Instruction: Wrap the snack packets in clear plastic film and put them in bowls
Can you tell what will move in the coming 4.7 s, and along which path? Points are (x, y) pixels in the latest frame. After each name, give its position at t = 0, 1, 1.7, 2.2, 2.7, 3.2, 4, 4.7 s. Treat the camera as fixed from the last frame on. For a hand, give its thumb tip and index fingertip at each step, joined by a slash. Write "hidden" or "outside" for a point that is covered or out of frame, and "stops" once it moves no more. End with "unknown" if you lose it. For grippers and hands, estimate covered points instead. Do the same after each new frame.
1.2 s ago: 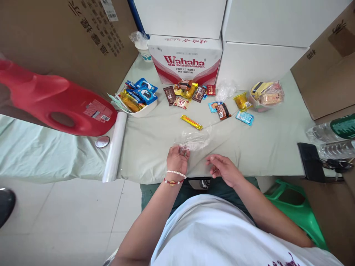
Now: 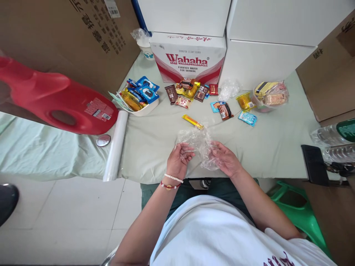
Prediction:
clear plastic film sheet: (199, 145) (202, 148) (193, 152) (190, 152) (197, 152) (197, 148) (203, 151) (193, 152)
left hand: (182, 141)/(187, 145) (181, 143)/(195, 146) (188, 144)/(189, 150) (187, 143)/(187, 149) (189, 143)/(188, 149) (185, 152)/(180, 145) (192, 156)/(192, 144) (185, 155)/(186, 143)
right hand: (215, 150)/(211, 143) (211, 152)/(209, 152) (205, 152)/(205, 152) (205, 149)/(207, 150) (218, 146)/(220, 148) (217, 139)/(221, 141) (229, 142)/(230, 142) (244, 112)/(245, 108)

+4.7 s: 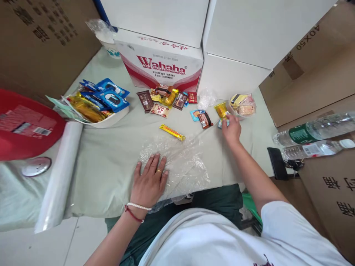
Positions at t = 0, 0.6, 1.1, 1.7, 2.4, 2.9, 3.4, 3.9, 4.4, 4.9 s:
clear plastic film sheet: (179, 164) (179, 164) (179, 164) (179, 164) (175, 170) (177, 164) (174, 163) (177, 159) (173, 162) (178, 155)
yellow snack packet: (222, 110) (210, 122) (173, 163) (172, 169) (175, 165) (175, 165) (175, 165) (175, 162) (171, 166) (176, 157)
left hand: (166, 173)/(166, 158) (168, 173)/(167, 157) (160, 173)/(160, 157) (149, 177)/(149, 159) (146, 183)/(150, 179) (148, 165)/(150, 163) (149, 173)/(149, 171) (159, 150)/(157, 151) (152, 148)/(150, 154) (144, 156)/(133, 153)
right hand: (222, 122)/(223, 118) (215, 130)/(214, 121) (185, 165)/(178, 157) (184, 166)/(177, 162) (200, 174)/(198, 176) (188, 149)/(175, 143) (159, 142)/(165, 146) (156, 136)/(164, 144) (164, 160)/(163, 146) (180, 150)/(179, 151)

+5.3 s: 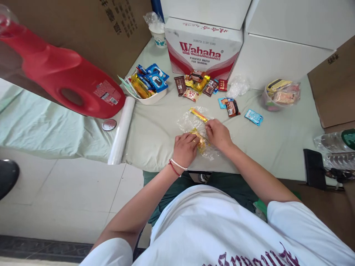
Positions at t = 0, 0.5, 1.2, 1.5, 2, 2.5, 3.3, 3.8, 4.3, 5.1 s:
clear plastic film sheet: (199, 135) (202, 139) (187, 133) (188, 137) (204, 147) (199, 143) (200, 139) (261, 126) (287, 86) (295, 86)
yellow snack packet: (198, 140) (198, 138) (193, 135) (194, 136) (198, 141) (197, 140) (198, 136) (261, 125) (288, 85) (295, 85)
left hand: (197, 142)/(201, 139) (198, 142)/(201, 139) (190, 127)/(176, 117) (187, 127)/(186, 124) (198, 154)/(204, 143) (199, 153)/(205, 143) (200, 145)/(200, 138) (197, 152)/(203, 147) (195, 147)/(199, 143) (194, 148)/(197, 145)
right hand: (207, 126)/(205, 126) (204, 127)/(202, 127) (191, 148)/(183, 139) (196, 157)/(188, 143) (215, 144)/(216, 141) (208, 146)/(209, 146) (208, 131)/(203, 137) (275, 123)/(271, 124) unknown

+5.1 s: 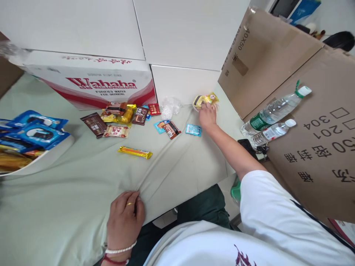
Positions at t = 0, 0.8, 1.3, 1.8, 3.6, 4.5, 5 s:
clear plastic film sheet: (210, 98) (223, 83) hidden hidden hidden hidden hidden
yellow snack packet: (210, 98) (223, 82) hidden hidden hidden hidden hidden
clear round bowl of wrapped snacks: (204, 103) (223, 86) hidden hidden (221, 77) stops
white square bowl: (33, 154) (33, 154) (33, 154) (33, 151) (222, 116) (219, 120) (219, 120)
bunch of blue and yellow snack packets: (29, 137) (29, 137) (29, 137) (21, 140) (134, 126) stops
right hand: (199, 109)/(196, 110) (218, 92)/(217, 97) (215, 94)/(218, 95) (214, 139)/(212, 134) (223, 131)/(221, 127) (184, 133)/(184, 120) unknown

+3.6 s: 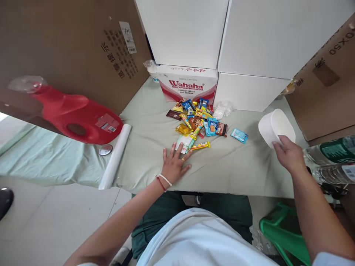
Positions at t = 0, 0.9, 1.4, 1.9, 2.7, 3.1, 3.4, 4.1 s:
white paper cup: (155, 75) (155, 75) (153, 72) (142, 74) (190, 141) (183, 140) (188, 139) (219, 161)
crumpled wad of plastic film: (151, 67) (151, 67) (150, 65) (139, 70) (189, 142) (204, 132) (218, 92) (221, 105)
left hand: (191, 165)/(193, 152) (162, 119)/(163, 120) (153, 77)/(151, 72) (143, 85)/(145, 85) (183, 160)/(186, 149) (179, 156)/(182, 150) (181, 157)/(184, 152) (207, 177)/(212, 175)
right hand: (273, 144)/(271, 139) (229, 133)/(232, 122) unknown

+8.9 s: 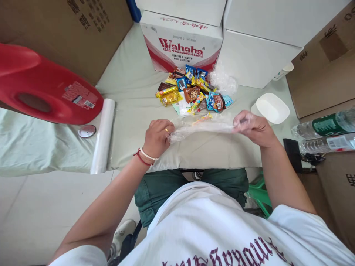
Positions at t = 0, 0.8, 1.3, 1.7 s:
clear plastic film sheet: (202, 129) (210, 141) (208, 147) (203, 146)
left hand: (171, 133)/(175, 133) (184, 150)/(185, 151) (191, 149)/(187, 154) (164, 152)/(165, 153)
right hand: (235, 130)/(230, 129) (196, 166)/(191, 152) (204, 142)/(203, 138) (192, 146)/(194, 131)

